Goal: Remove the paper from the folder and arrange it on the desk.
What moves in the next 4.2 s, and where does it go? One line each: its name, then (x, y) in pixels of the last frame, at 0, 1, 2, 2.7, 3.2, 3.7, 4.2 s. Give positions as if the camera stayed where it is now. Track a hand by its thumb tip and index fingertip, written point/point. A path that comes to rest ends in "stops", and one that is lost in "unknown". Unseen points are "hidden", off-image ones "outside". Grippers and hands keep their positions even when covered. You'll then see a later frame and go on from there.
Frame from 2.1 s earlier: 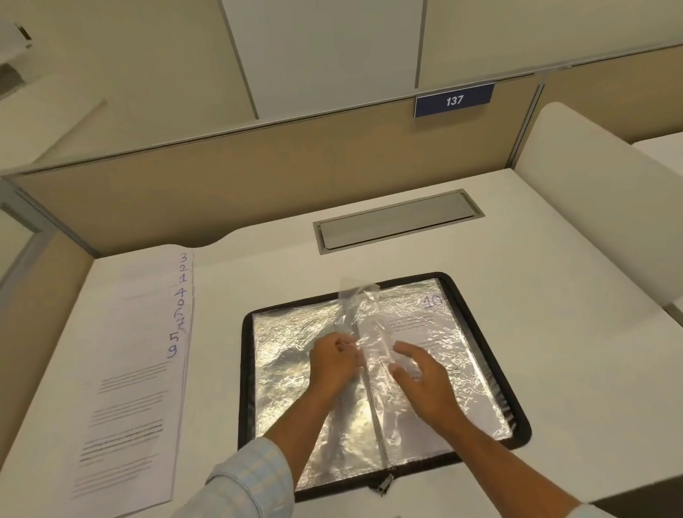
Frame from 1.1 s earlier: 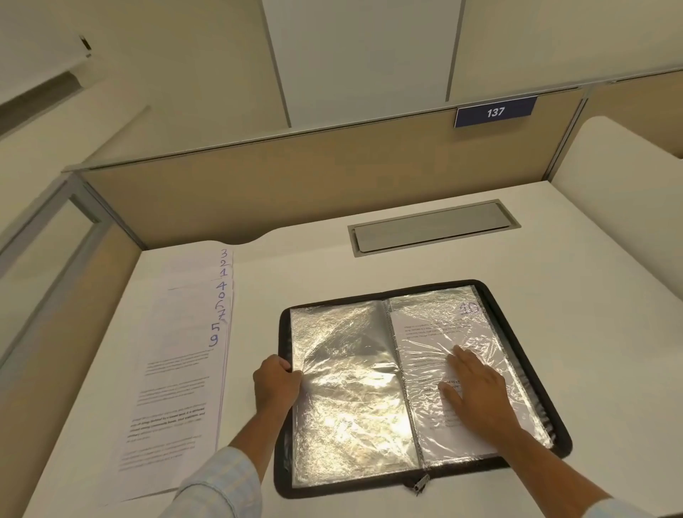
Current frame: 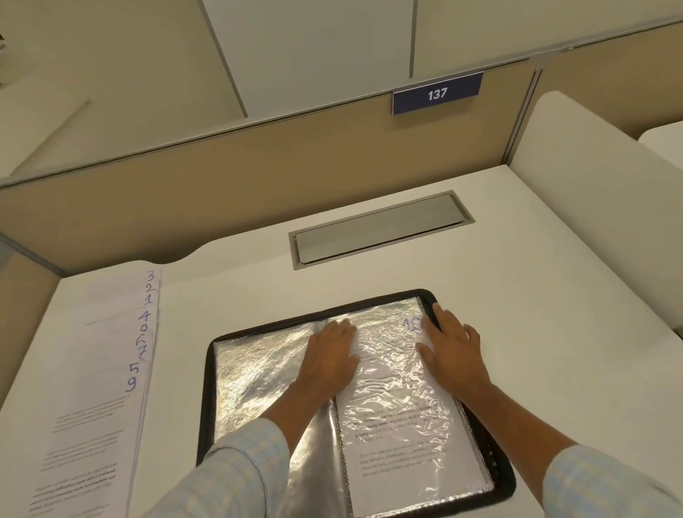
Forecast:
printed sheet numbered 10: (403, 411) (401, 404) (374, 313) (358, 261) (317, 241) (252, 307) (152, 423)
left hand: (356, 353)/(355, 325) (357, 324)/(367, 329) (340, 257)/(346, 247) (316, 267)/(317, 262) (272, 256)/(276, 249) (203, 313)/(206, 305) (111, 415)/(119, 418)
right hand: (422, 343)/(424, 321) (419, 333)/(423, 319) (407, 280)/(402, 283) (401, 235)/(396, 228) (380, 236)/(372, 233) (315, 294)/(309, 291) (219, 396)/(216, 401)

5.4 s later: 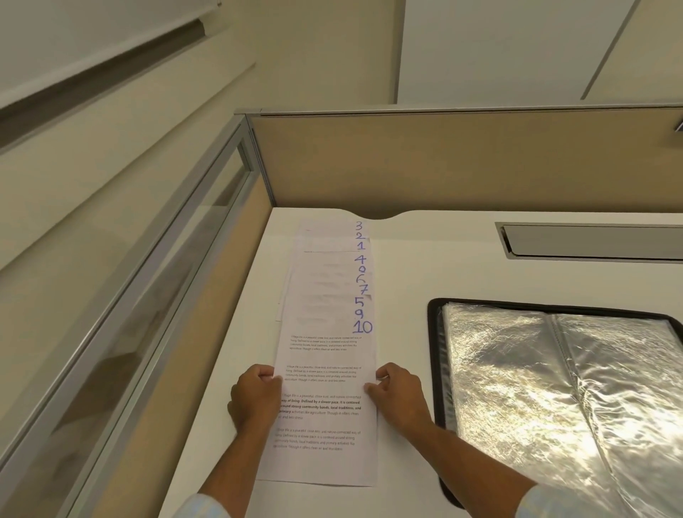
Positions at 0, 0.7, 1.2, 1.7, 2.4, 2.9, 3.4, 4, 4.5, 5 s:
black zip folder with clear sleeves: (571, 401) (571, 401) (571, 401) (596, 417) (601, 422) (624, 425) (624, 425) (614, 423) (595, 420) (655, 434)
left hand: (277, 378)/(275, 375) (328, 374)/(315, 354) (445, 406)/(443, 379) (466, 411)/(460, 392) (472, 411)/(461, 386) (482, 409)/(469, 381) (461, 389)/(462, 377) (489, 417)/(468, 386) (484, 391)/(472, 367) (601, 383)/(578, 349)
right hand: (369, 384)/(377, 380) (401, 396)/(412, 366) (456, 432)/(477, 395) (508, 403)/(500, 412) outside (653, 426)/outside (476, 470)/(494, 415) (627, 419)/(622, 414) outside (638, 426)/(646, 378)

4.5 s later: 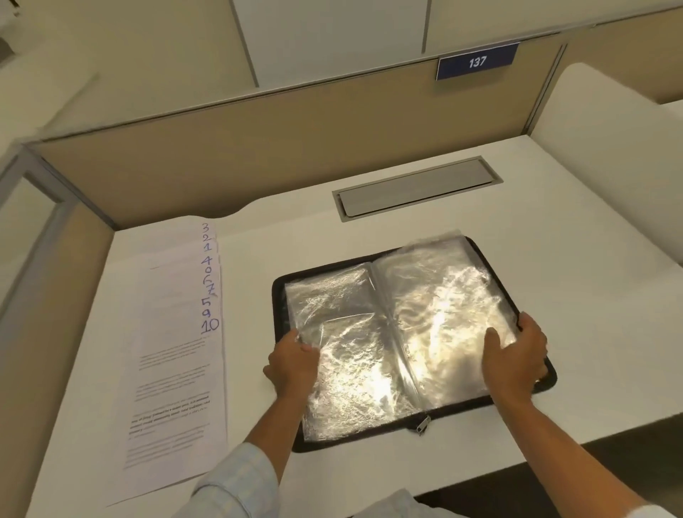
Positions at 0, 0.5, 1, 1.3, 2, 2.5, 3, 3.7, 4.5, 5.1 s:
black zip folder with clear sleeves: (400, 340) (410, 338) (413, 335) (405, 339) (404, 337) (402, 336) (413, 331) (422, 324) (419, 320) (406, 330)
left hand: (308, 347)/(300, 329) (360, 312)/(344, 290) (358, 297)/(359, 286) (332, 338)/(301, 323) (327, 341)/(318, 339) (337, 325)/(316, 322) (400, 290)/(389, 268) (402, 275)/(403, 268) (448, 279)/(446, 268) (409, 320)/(401, 303)
right hand: (488, 333)/(517, 317) (369, 338)/(390, 297) (447, 309)/(439, 281) (499, 300)/(494, 281) (442, 327)/(448, 329) (450, 284)/(470, 250) (440, 270)/(448, 259) (446, 288)/(444, 290) (452, 256)/(451, 258) (477, 285)/(492, 275)

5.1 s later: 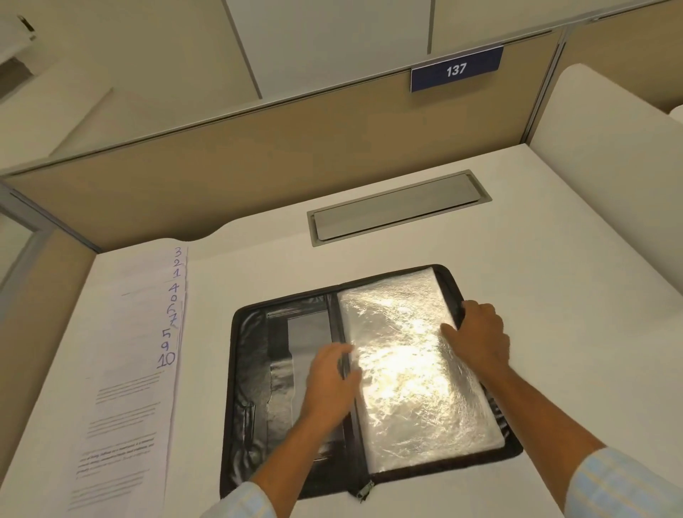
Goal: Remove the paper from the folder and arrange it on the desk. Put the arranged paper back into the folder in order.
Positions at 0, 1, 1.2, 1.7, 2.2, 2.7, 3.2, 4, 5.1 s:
black zip folder with clear sleeves: (354, 379) (359, 390) (381, 376) (478, 343) (507, 348) (493, 315) stops
left hand: (358, 368)/(353, 348) (223, 383)/(232, 387) (247, 373)/(254, 371) (367, 333)/(379, 338) (402, 341)/(410, 344) (444, 344)/(413, 321) (421, 359)/(384, 323) (205, 366)/(192, 346) (135, 321)/(123, 308)
right hand: (443, 327)/(463, 314) (455, 347)/(495, 360) (486, 327)/(516, 342) (630, 288)/(659, 305) (669, 291)/outside (618, 309)/(647, 288) (486, 332)/(499, 297) (211, 359)/(247, 316) (178, 267)/(184, 268)

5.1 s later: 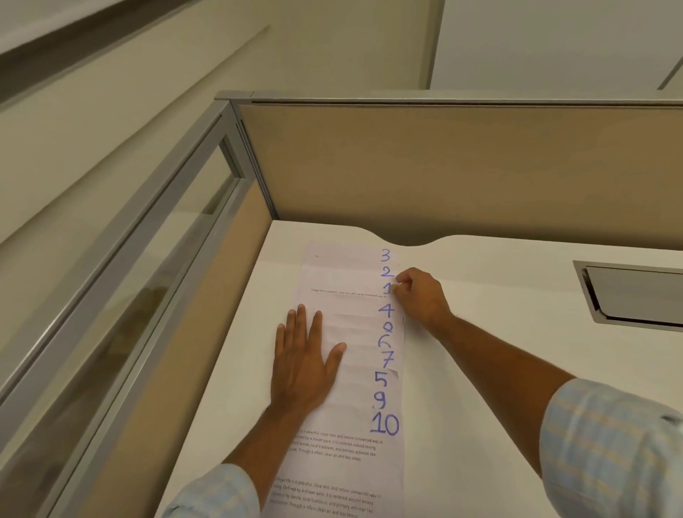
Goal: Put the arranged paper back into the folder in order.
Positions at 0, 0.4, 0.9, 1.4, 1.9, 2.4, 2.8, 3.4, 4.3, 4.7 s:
printed sheet numbered 1: (350, 288) (370, 294) (452, 321) (462, 324) (453, 325) (498, 317) (524, 265) (381, 257) (307, 278) (297, 278)
left hand: (339, 343)/(314, 312) (366, 352)/(339, 320) (447, 386)/(412, 351) (449, 395)/(415, 355) (448, 394)/(417, 357) (446, 395)/(416, 359) (443, 325)/(403, 291) (318, 270)/(323, 261) (296, 335)/(281, 313) (287, 333)/(269, 313)
right hand: (396, 283)/(399, 285) (419, 286)/(421, 293) (503, 326)/(514, 344) (527, 315)/(524, 319) (508, 325)/(513, 317) (561, 259)/(559, 263) (630, 179)/(633, 181) (418, 308)/(416, 287) (311, 333)/(328, 308) (300, 343)/(317, 308)

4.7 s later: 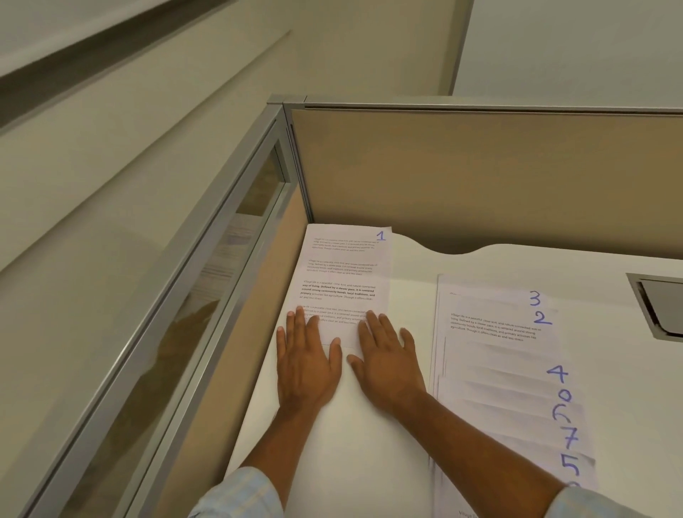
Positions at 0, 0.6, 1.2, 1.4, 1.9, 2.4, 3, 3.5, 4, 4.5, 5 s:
printed sheet numbered 2: (497, 332) (497, 332) (497, 332) (499, 329) (509, 327) (614, 291) (543, 285) (466, 273) (447, 296) stops
printed sheet numbered 3: (493, 293) (493, 293) (493, 293) (493, 293) (493, 293) (493, 293) (493, 293) (493, 293) (493, 293) (531, 328) (551, 300)
left hand: (333, 341)/(312, 319) (343, 340)/(322, 315) (477, 373)/(442, 327) (489, 390)/(446, 338) (485, 393)/(446, 341) (485, 393)/(444, 340) (451, 308)/(458, 296) (422, 310)/(403, 281) (431, 352)/(412, 328) (428, 353)/(412, 326) (425, 353)/(410, 325)
right hand: (354, 352)/(364, 315) (396, 337)/(411, 305) (557, 327)/(577, 322) (547, 328)/(553, 329) (556, 329)/(565, 341) outside (648, 228)/(640, 224) (513, 313)/(514, 320) (521, 303)/(533, 294) (533, 306)/(548, 311) (578, 257)/(585, 261)

